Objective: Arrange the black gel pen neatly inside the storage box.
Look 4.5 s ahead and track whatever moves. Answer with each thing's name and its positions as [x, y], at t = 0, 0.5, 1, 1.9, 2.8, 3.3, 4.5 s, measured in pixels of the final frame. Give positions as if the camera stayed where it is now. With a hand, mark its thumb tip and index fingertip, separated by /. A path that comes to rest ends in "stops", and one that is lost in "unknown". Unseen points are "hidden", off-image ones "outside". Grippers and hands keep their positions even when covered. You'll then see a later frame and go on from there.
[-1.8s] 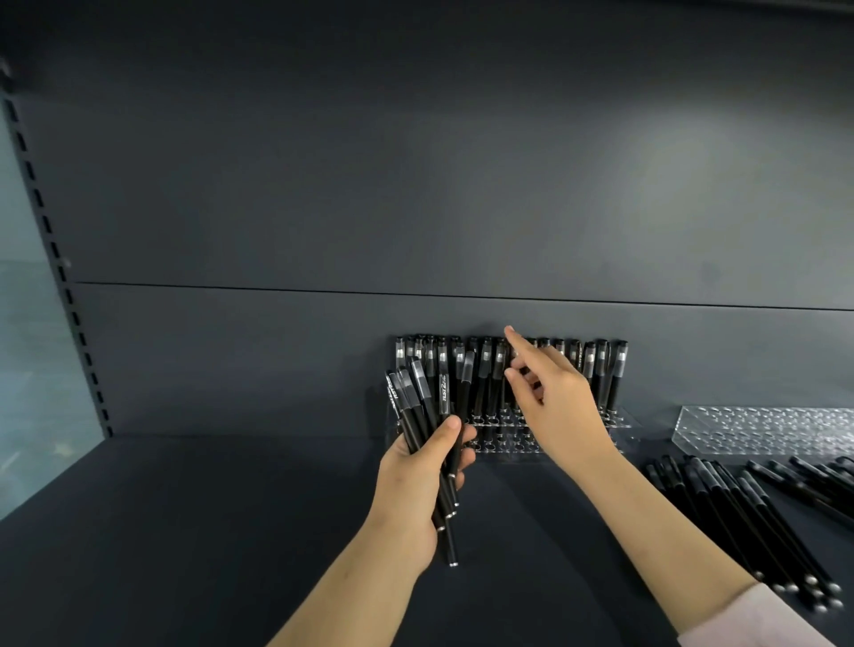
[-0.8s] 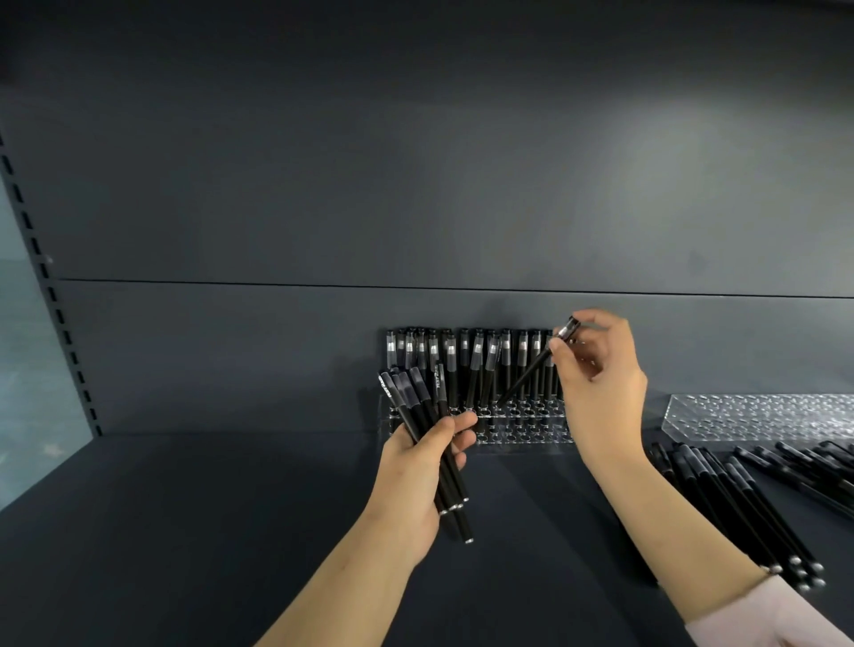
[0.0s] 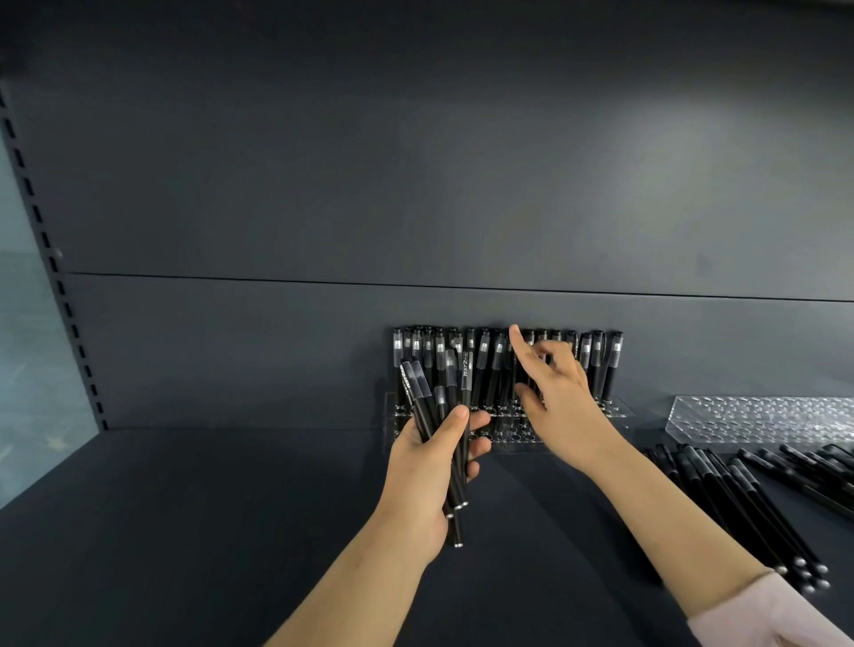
bunch of black gel pens: [442, 426] [448, 427] [428, 426] [444, 427] [451, 428] [455, 423] [463, 419]
black gel pen: [464, 411] [484, 422] [555, 371] [517, 372] [517, 372] [517, 372] hidden
black gel pen: hidden hidden hidden [462, 416] [562, 363] [559, 365] hidden
left hand: [465, 407]/[467, 406] [484, 420]/[487, 423] [457, 409]/[460, 415] [461, 426]/[468, 420] [478, 419]/[479, 423] [476, 423]/[477, 423] [483, 423]/[496, 414]
right hand: [520, 387]/[513, 329] [508, 366]/[496, 352] [609, 322]/[620, 316] [525, 373]/[523, 329] [588, 330]/[608, 313] [575, 344]/[578, 323] [547, 347]/[555, 331]

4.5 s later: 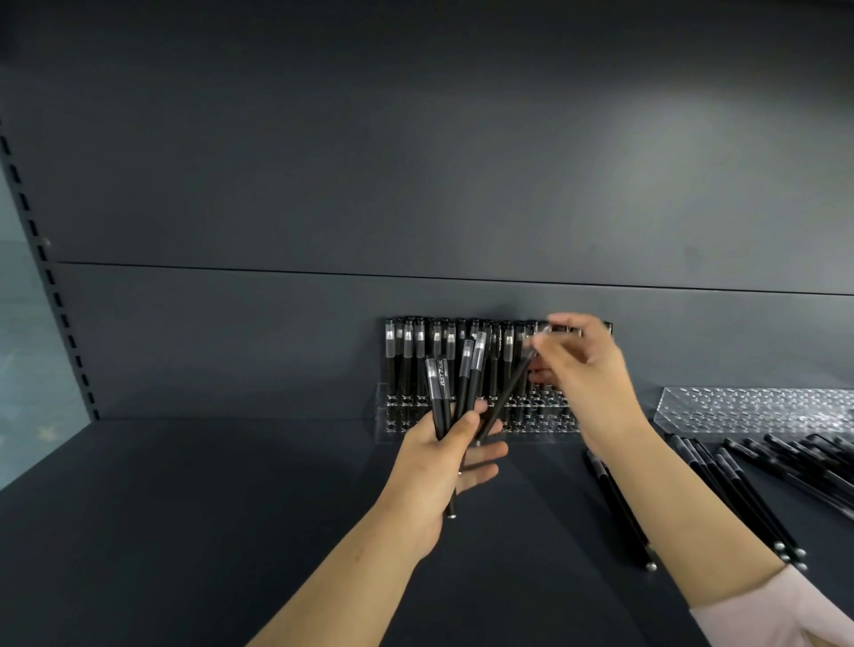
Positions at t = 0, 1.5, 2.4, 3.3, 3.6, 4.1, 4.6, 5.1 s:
bunch of black gel pens: [454, 408] [461, 411] [467, 420] [457, 432] [459, 434] [472, 428] stops
black gel pen: hidden [481, 404] [590, 346] [553, 364] hidden hidden hidden hidden
black gel pen: hidden hidden hidden [468, 428] [471, 428] [501, 413] [609, 345] [585, 359]
left hand: [473, 412]/[486, 404] [485, 414]/[500, 415] [486, 416]/[497, 425] [457, 428]/[482, 437] [462, 431]/[483, 437] [482, 428]/[498, 425] [476, 427]/[493, 426] [471, 431]/[490, 436]
right hand: [537, 337]/[545, 322] [518, 353]/[509, 336] [614, 314]/[624, 295] [564, 360]/[560, 319] [539, 358]/[525, 349] [528, 366]/[531, 349] [624, 327]/[638, 299] [586, 341]/[598, 316]

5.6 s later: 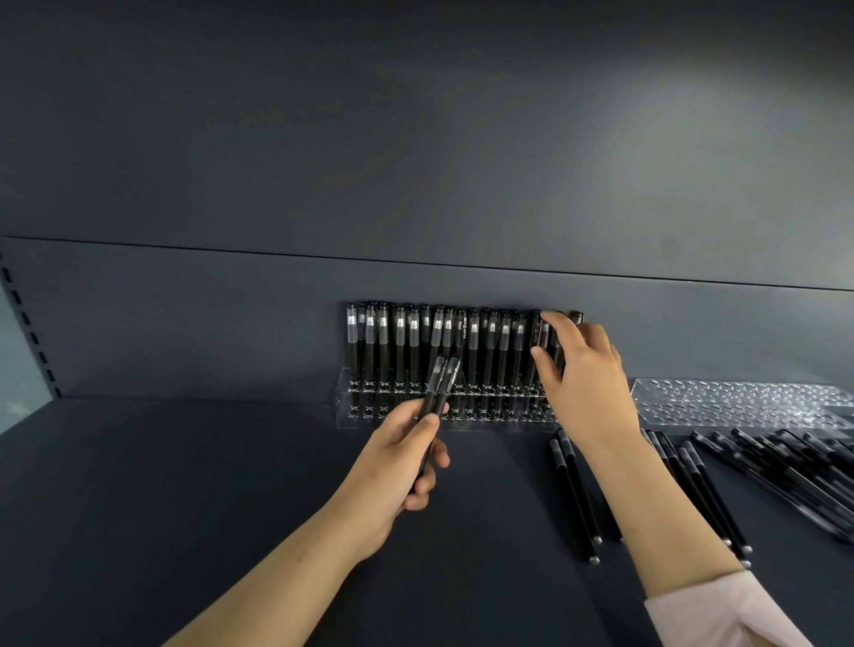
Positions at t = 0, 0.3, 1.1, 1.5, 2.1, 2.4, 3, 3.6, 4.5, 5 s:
black gel pen: hidden hidden [580, 336] [566, 349] hidden hidden hidden hidden hidden hidden
black gel pen: hidden hidden [437, 414] [436, 417] [448, 412] [478, 386] [587, 345] [560, 353] hidden hidden
bunch of black gel pens: [587, 491] [587, 491] [587, 491] [587, 491] [587, 491] [587, 491] [587, 491] [587, 491] [661, 486] [663, 484]
left hand: [435, 417]/[450, 410] [431, 423]/[449, 422] [432, 420]/[452, 429] [427, 431]/[444, 429] [448, 423]/[459, 410] [458, 419]/[466, 400] [452, 425]/[448, 390] [456, 426]/[449, 388] [674, 480]/[568, 449] [634, 485]/[564, 453]
right hand: [540, 348]/[547, 314] [506, 345]/[498, 331] [614, 302]/[626, 294] [585, 316]/[588, 305] [512, 340]/[501, 333] [496, 351]/[497, 331] [610, 312]/[614, 297] [564, 344]/[567, 296] [692, 463]/[678, 448] [674, 466]/[659, 432]

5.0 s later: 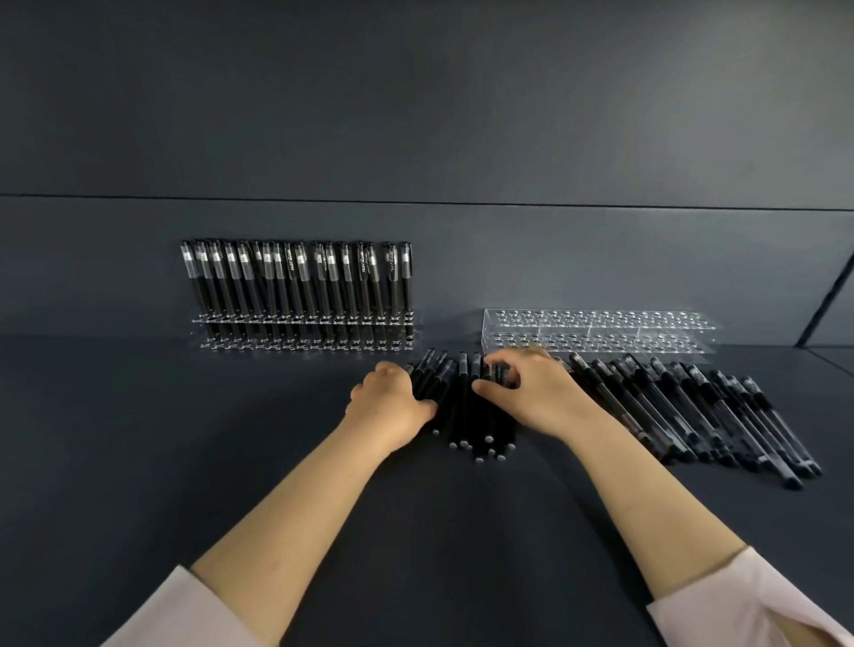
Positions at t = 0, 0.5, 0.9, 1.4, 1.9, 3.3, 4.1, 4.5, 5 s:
bunch of black gel pens: [422, 387] [410, 376] [368, 373] [263, 325] [248, 321] [83, 312] [61, 299] [53, 291] [53, 291]
black gel pen: hidden [484, 398] [471, 359] [439, 267] [413, 268] hidden hidden hidden hidden
black gel pen: hidden hidden hidden hidden [278, 310] [93, 240] [106, 281] stops
black gel pen: hidden hidden hidden hidden hidden hidden [128, 294] [130, 281] [180, 253]
left hand: [437, 399]/[390, 375] [420, 399]/[400, 394] [400, 379]/[392, 380] [303, 326]/[316, 331] [290, 322]/[306, 324] [139, 310]/[149, 312] [129, 300]/[143, 301] [126, 292]/[145, 291] [123, 292]/[146, 298]
right hand: [473, 380]/[482, 354] [474, 370]/[479, 355] [439, 340]/[448, 337] [462, 240]/[480, 221] [421, 244]/[429, 222] [188, 220]/[179, 198] [177, 266]/[178, 231] [168, 259]/[173, 236] [211, 220]/[223, 200]

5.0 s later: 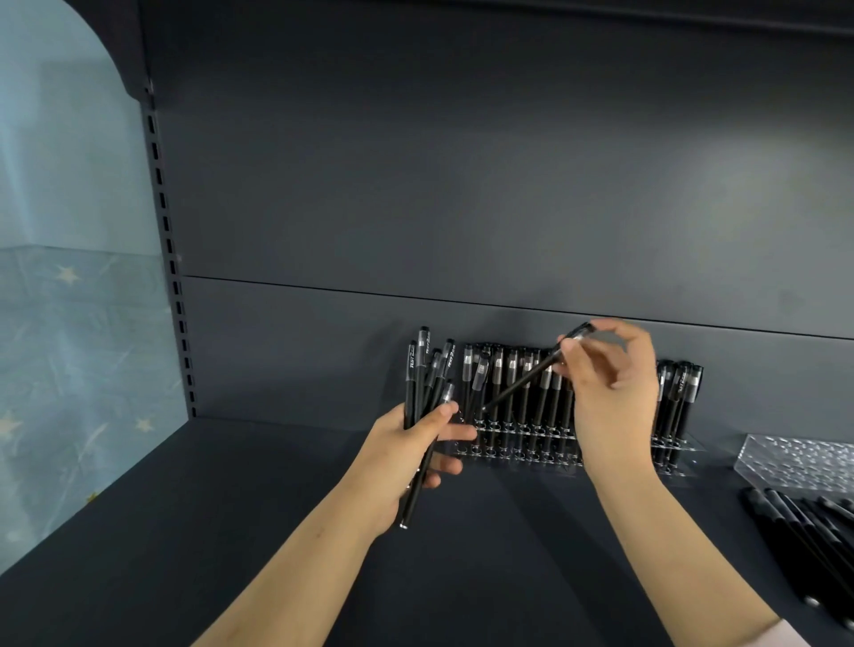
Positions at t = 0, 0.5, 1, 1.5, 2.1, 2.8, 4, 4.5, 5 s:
bunch of black gel pens: [423, 407] [414, 401] [410, 400] [410, 397] [445, 418] [423, 401] [422, 399] [422, 394] [434, 400]
black gel pen: [534, 372] [515, 382] [499, 391] [493, 399] hidden hidden hidden hidden hidden
black gel pen: hidden hidden [430, 414] [430, 418] [460, 446] [530, 384] [507, 399] [507, 399] hidden
black gel pen: hidden hidden hidden hidden hidden [443, 392] [568, 371] [542, 386] [517, 399]
left hand: [453, 404]/[455, 407] [431, 407]/[436, 405] [431, 390]/[439, 387] [437, 389]/[444, 389] [470, 413]/[486, 413] [442, 402]/[448, 410] [439, 401]/[454, 405] [427, 374]/[442, 401] [446, 400]/[456, 408]
right hand: [569, 340]/[591, 324] [532, 359]/[544, 338] [511, 365]/[513, 339] [494, 385]/[496, 339] [497, 389]/[497, 371] [558, 355]/[562, 344] [593, 334]/[617, 325] [558, 355]/[566, 340] [519, 384]/[521, 347]

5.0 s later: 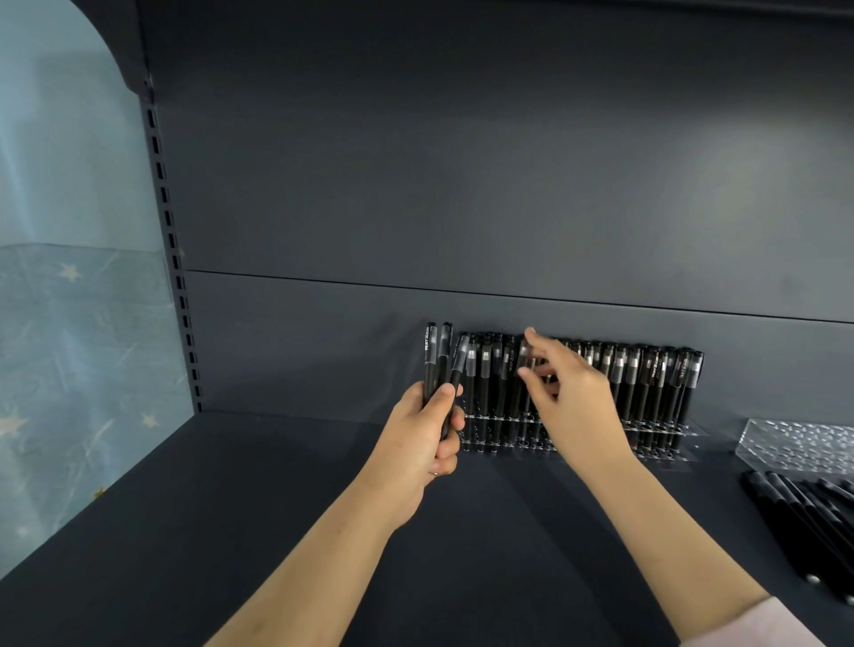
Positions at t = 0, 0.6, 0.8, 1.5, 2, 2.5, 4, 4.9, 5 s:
bunch of black gel pens: [439, 390] [470, 399] [468, 396] [455, 398] [459, 395] hidden hidden hidden hidden
black gel pen: hidden [482, 416] [486, 417] [555, 376] [534, 384] hidden hidden hidden hidden
black gel pen: hidden hidden hidden hidden hidden [474, 401] [506, 423] [597, 369] [593, 368]
left hand: [450, 389]/[460, 397] [479, 397]/[497, 410] [480, 399]/[496, 410] [451, 384]/[479, 413] [460, 391]/[478, 410] [476, 398]/[495, 421] [505, 420]/[514, 415] [495, 452]/[488, 399] [495, 452]/[490, 397]
right hand: [522, 373]/[524, 336] [516, 362]/[512, 356] [520, 361]/[521, 351] [570, 344]/[575, 332] [539, 358]/[539, 334] [536, 353]/[540, 349] [535, 361]/[526, 347] [617, 335]/[620, 323] [611, 334]/[616, 321]

